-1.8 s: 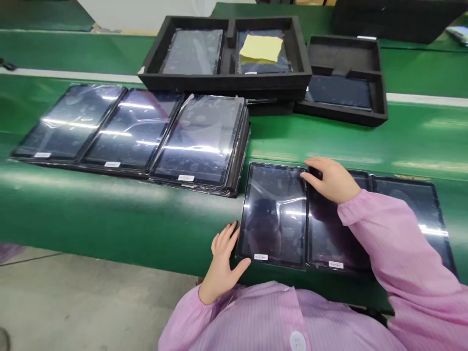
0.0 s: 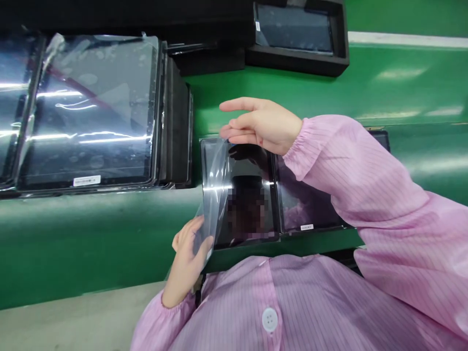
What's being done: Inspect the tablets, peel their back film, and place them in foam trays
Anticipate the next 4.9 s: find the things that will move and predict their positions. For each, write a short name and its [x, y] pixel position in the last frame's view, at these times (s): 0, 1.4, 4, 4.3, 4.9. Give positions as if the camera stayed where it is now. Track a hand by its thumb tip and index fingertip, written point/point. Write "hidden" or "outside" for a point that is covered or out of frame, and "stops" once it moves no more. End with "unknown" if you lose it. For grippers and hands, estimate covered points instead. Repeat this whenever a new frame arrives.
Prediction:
black-screened gray tablet: [379, 141] [379, 141] [379, 141] [379, 141] [376, 178]
clear protective film: [212, 200] [231, 189] stops
clear protective film: [303, 195] [303, 195] [235, 233] [248, 204] [303, 188]
left hand: [205, 235]/[207, 220] [290, 218]/[287, 223] [280, 223]/[263, 185] [280, 219]/[263, 183] [279, 218]/[280, 189]
right hand: [231, 125]/[219, 109] [374, 207]/[365, 199] [280, 278]/[286, 279] [326, 240]/[309, 238] [383, 214]/[393, 196]

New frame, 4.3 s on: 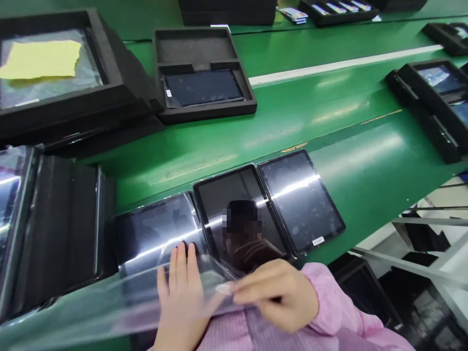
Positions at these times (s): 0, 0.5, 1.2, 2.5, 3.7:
clear protective film: [139, 304] [250, 225] [244, 224] stops
clear protective film: [301, 200] [301, 200] [309, 200] [268, 246] [305, 199]
left hand: [224, 277]/[190, 246] [227, 273]/[219, 240] [293, 254]/[301, 233] [287, 260]/[289, 238] [295, 264]/[307, 239]
right hand: [260, 299]/[233, 310] [326, 232]/[327, 211] [318, 245]/[310, 246] [315, 278]/[309, 291] [319, 185]/[323, 181]

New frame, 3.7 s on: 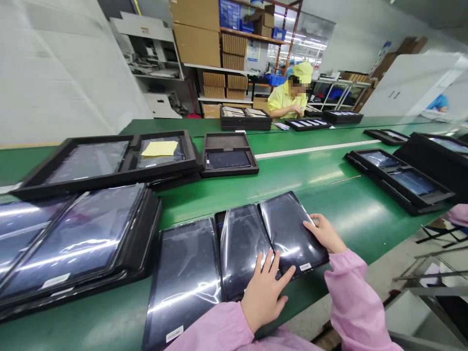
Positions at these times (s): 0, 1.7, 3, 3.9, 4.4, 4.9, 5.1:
black-screened gray tablet: [186, 278] [202, 284] [251, 245] [244, 238] [226, 237] [215, 250] [221, 249]
black-screened gray tablet: [245, 249] [251, 247] [250, 251] [247, 221] [232, 234] [222, 248] [228, 247]
black-screened gray tablet: [292, 232] [255, 292] [247, 258] [246, 213] [236, 233] [224, 247] [229, 246]
clear protective film: [186, 278] [202, 284] [251, 245] hidden hidden hidden hidden
left hand: [289, 296]/[295, 266] [164, 321]/[176, 328] [239, 239]/[232, 238] [208, 242]/[201, 231] [195, 194]/[212, 199] [207, 185]/[212, 205] [211, 193]/[217, 207]
right hand: [299, 220]/[304, 218] [244, 235]/[242, 246] [262, 230]/[270, 246] [246, 241]/[248, 243] unknown

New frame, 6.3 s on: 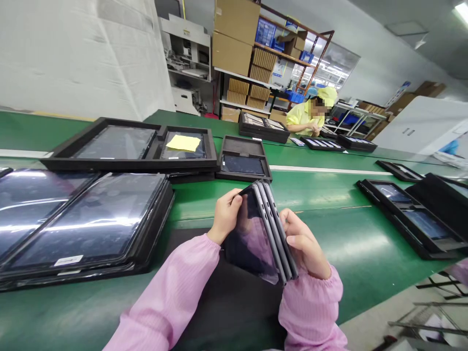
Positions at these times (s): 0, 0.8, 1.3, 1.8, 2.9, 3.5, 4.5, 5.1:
black-screened gray tablet: [253, 236] [255, 241] [255, 246] [257, 241] [255, 254] [244, 278] [225, 259] [225, 255]
black-screened gray tablet: [273, 232] [278, 240] [277, 246] [281, 239] [272, 253] [258, 276] [232, 256] [233, 252]
black-screened gray tablet: [281, 230] [286, 238] [285, 244] [288, 237] [281, 251] [268, 273] [239, 254] [239, 250]
left hand: [242, 194]/[247, 200] [246, 198]/[250, 202] [246, 202]/[250, 204] [250, 198]/[253, 201] [245, 204]/[252, 206] [236, 217]/[249, 215] [211, 174]/[225, 192] [214, 180]/[222, 196]
right hand: [284, 240]/[284, 228] [278, 248]/[285, 233] [273, 260]/[280, 233] [280, 249]/[270, 213] [266, 270]/[260, 223] [251, 304]/[252, 240] [228, 318]/[245, 267] [222, 324]/[242, 263]

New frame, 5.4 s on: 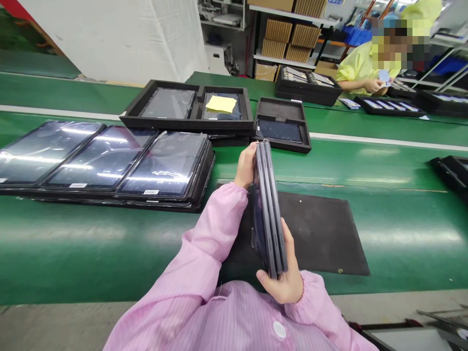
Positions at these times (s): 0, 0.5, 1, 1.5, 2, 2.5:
black-screened gray tablet: [263, 210] [263, 214] [266, 220] [270, 226] stops
black-screened gray tablet: [271, 209] [270, 213] [276, 220] [280, 226] stops
black-screened gray tablet: [276, 208] [277, 211] [282, 218] [287, 224] stops
left hand: [253, 135]/[262, 156] [249, 135]/[265, 154] [257, 146]/[273, 158] [264, 151]/[280, 163] [265, 153]/[280, 164] [265, 156]/[281, 166]
right hand: [258, 265]/[282, 219] [256, 274]/[282, 225] [282, 272]/[283, 217] [283, 232]/[283, 201] [282, 237]/[283, 203] [280, 242]/[284, 207]

